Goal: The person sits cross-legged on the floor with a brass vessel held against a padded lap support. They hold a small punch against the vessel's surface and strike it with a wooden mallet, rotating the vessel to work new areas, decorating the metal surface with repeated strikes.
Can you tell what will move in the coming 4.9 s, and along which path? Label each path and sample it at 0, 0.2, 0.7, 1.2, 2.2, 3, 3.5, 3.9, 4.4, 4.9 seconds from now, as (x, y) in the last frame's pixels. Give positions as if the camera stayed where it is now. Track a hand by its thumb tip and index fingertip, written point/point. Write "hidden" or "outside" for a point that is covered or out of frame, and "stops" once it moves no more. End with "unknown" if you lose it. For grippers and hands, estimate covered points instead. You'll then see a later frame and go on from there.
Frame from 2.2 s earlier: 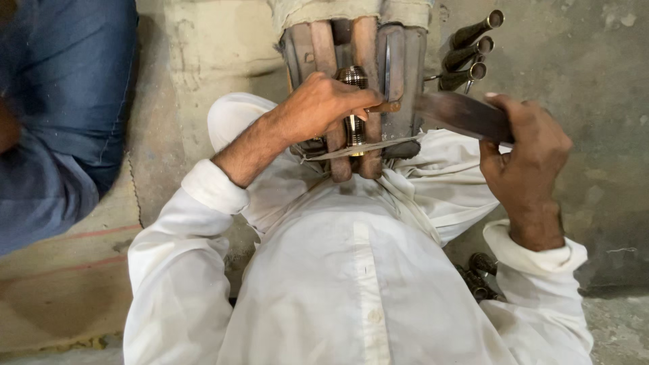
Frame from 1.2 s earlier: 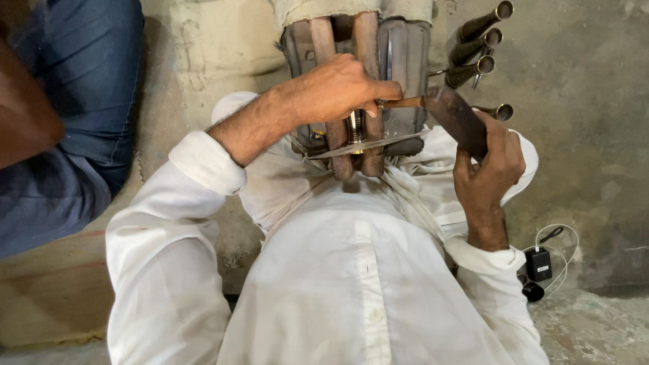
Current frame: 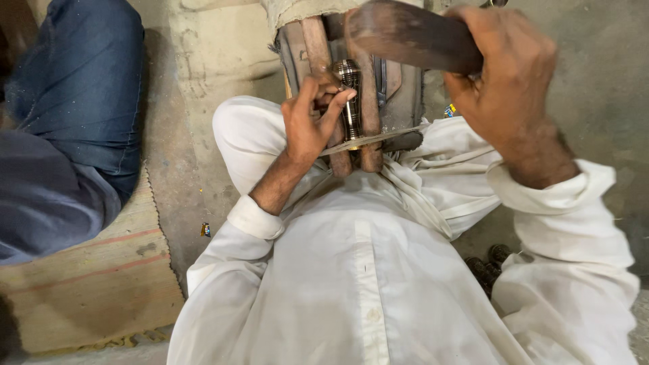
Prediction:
dark wooden mallet stick: (446, 43) (469, 37) (497, 63) (496, 81) (460, 120) (470, 99) (462, 74) (462, 50) (489, 35) (494, 64)
small punch with brown handle: (330, 79) (350, 75) (381, 68) (389, 86) (374, 56) (395, 86) (334, 68) (335, 88) (362, 74) (382, 70)
left hand: (350, 93)/(332, 87) (355, 93)/(349, 68) (374, 95)/(375, 66) (376, 105)/(384, 83) (372, 88)/(373, 61) (379, 104)/(389, 78) (351, 93)/(336, 73) (352, 98)/(340, 83) (361, 95)/(353, 71) (371, 95)/(371, 72)
right hand: (453, 58)/(455, 33) (463, 51)/(452, 20) (496, 81)/(496, 47) (481, 103)/(501, 85) (450, 141)/(463, 123) (465, 118)/(483, 99) (448, 100)/(468, 82) (451, 64)/(437, 40) (482, 52)/(483, 11) (479, 77)/(486, 53)

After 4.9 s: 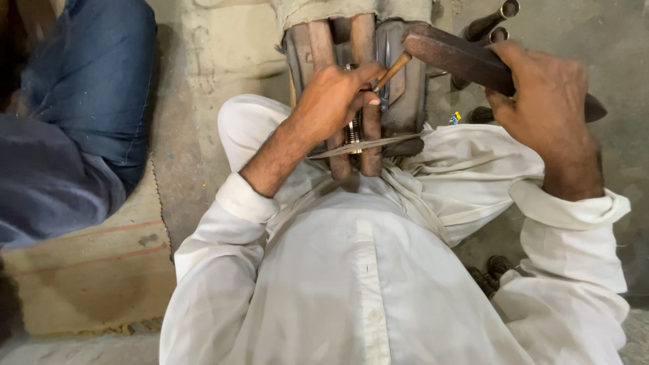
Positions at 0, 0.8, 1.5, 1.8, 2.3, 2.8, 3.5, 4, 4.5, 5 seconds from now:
dark wooden mallet stick: (502, 73) (462, 69) (360, 67) (418, 70) (475, 95) (483, 101) (534, 23) (474, 53) (484, 37) (495, 50)
small punch with brown handle: (389, 74) (336, 56) (302, 103) (360, 68) (401, 79) (401, 83) (373, 65) (338, 75) (357, 77) (383, 68)
left hand: (377, 99)/(379, 76) (347, 87)/(346, 62) (317, 121)/(311, 100) (360, 103)/(360, 76) (388, 100)/(392, 73) (382, 102)/(389, 79) (375, 91)/(367, 63) (361, 90)/(342, 82) (363, 93)/(351, 70) (375, 95)/(378, 67)
right hand: (486, 85)/(495, 61) (432, 92)/(444, 77) (334, 85)/(362, 60) (406, 89)/(402, 70) (451, 123)/(467, 107) (479, 118)/(492, 87) (491, 47)/(513, 11) (461, 63)/(465, 42) (468, 49)/(458, 24) (486, 67)/(502, 41)

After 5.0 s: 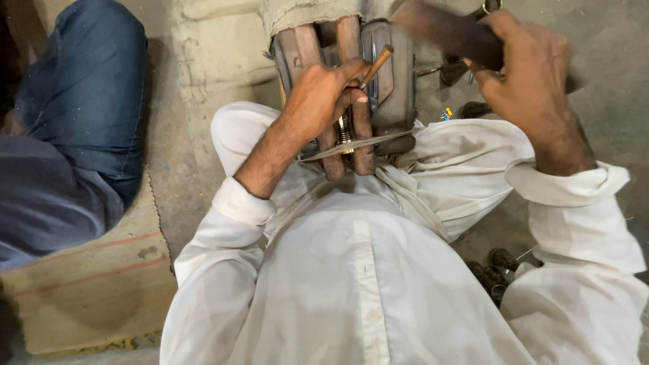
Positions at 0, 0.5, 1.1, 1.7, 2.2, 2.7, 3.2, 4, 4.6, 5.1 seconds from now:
dark wooden mallet stick: (482, 46) (439, 85) (467, 80) (475, 29) (475, 24) (472, 28) (496, 47) (476, 72) (488, 42) (483, 3)
small punch with brown handle: (373, 69) (378, 68) (380, 70) (356, 66) (330, 74) (347, 78) (357, 66) (390, 66) (377, 57) (354, 55)
left hand: (366, 97)/(368, 68) (370, 94)/(372, 65) (369, 92)/(375, 64) (359, 86)/(347, 64) (347, 87)/(331, 80) (354, 91)/(341, 81) (357, 87)/(350, 66) (375, 84)/(384, 59) (369, 80)/(364, 58) (363, 75)/(348, 55)
right hand: (474, 63)/(488, 37) (432, 118)/(441, 96) (468, 95)/(475, 73) (463, 45)/(468, 18) (461, 53)/(462, 29) (469, 59)/(464, 31) (485, 72)/(474, 33) (478, 86)/(493, 60) (484, 55)/(491, 25) (472, 24)/(484, 0)

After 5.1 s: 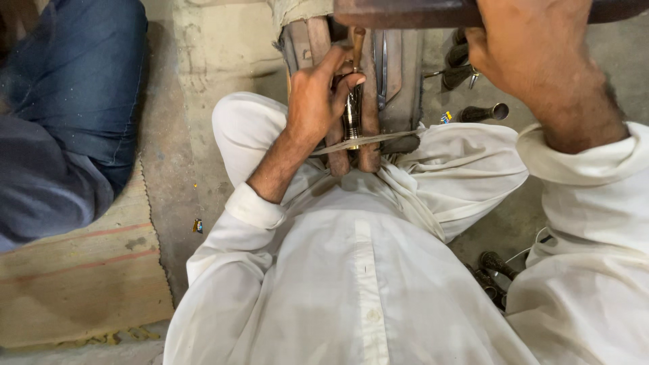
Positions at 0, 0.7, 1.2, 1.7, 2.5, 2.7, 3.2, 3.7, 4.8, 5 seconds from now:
dark wooden mallet stick: (487, 10) (479, 13) (484, 28) (478, 50) (500, 67) (490, 80) (506, 51) (462, 43) (376, 60) (362, 58)
small punch with brown handle: (357, 53) (335, 60) (320, 58) (371, 63) (388, 68) (387, 70) (370, 64) (363, 56) (308, 98) (307, 109)
left hand: (365, 74)/(351, 53) (351, 77)/(336, 66) (343, 68)/(329, 60) (368, 87)/(360, 62) (374, 89)/(378, 66) (374, 87)/(382, 65) (367, 83)/(363, 61) (368, 82)/(367, 51) (321, 116)/(318, 98) (322, 127)/(316, 110)
right hand: (475, 30)/(488, 7) (479, 34)/(481, 17) (471, 48)/(467, 22) (484, 70)/(488, 42) (492, 92)/(510, 70) (500, 93)/(503, 68) (506, 72)/(498, 40) (461, 65)/(468, 39) (363, 92)/(379, 70) (344, 79)/(362, 60)

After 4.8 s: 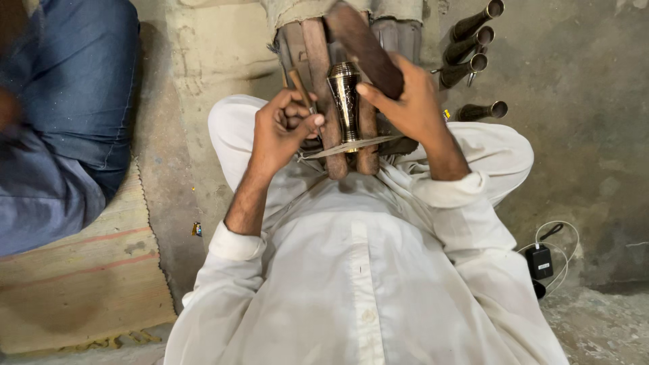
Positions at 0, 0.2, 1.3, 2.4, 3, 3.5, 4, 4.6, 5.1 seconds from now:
dark wooden mallet stick: (373, 59) (358, 57) (437, 85) (407, 112) stops
small punch with brown handle: (305, 98) (304, 109) (393, 72) hidden hidden hidden hidden hidden hidden
left hand: (319, 116)/(315, 98) (319, 127)/(314, 110) (377, 97)/(384, 69) (341, 324)/(355, 308) (351, 301)/(360, 285) (346, 353)/(372, 332) (367, 346)/(393, 304) (360, 353)/(364, 308) (371, 348)/(375, 313)
right hand: (360, 91)/(376, 69) (341, 79)/(359, 59) (416, 114)/(424, 89) (393, 141)/(398, 125) (394, 137)/(399, 125) stops

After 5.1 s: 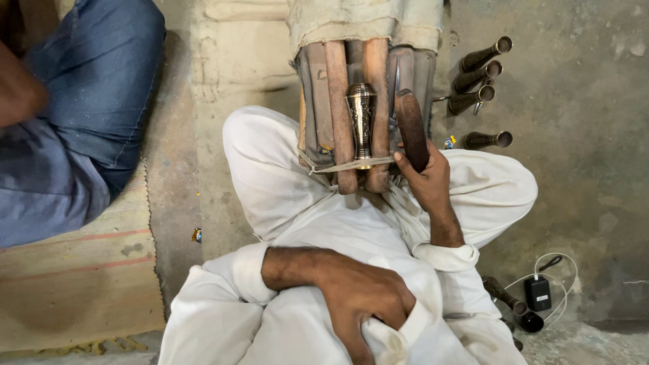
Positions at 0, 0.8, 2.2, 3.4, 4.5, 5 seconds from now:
dark wooden mallet stick: (412, 133) (410, 134) (389, 74) (431, 106) (431, 125) (431, 89)
small punch with brown handle: hidden hidden (307, 134) (367, 226) (321, 86) (340, 68)
left hand: outside/(371, 334) outside/(375, 321) (308, 133)/(309, 121) (363, 238)/(377, 227) (341, 109)/(331, 90) (358, 87)/(343, 78)
right hand: (396, 154)/(403, 147) (395, 159)/(399, 150) (366, 104)/(363, 87) (413, 124)/(412, 117) (425, 131)/(410, 117) (425, 121)/(437, 106)

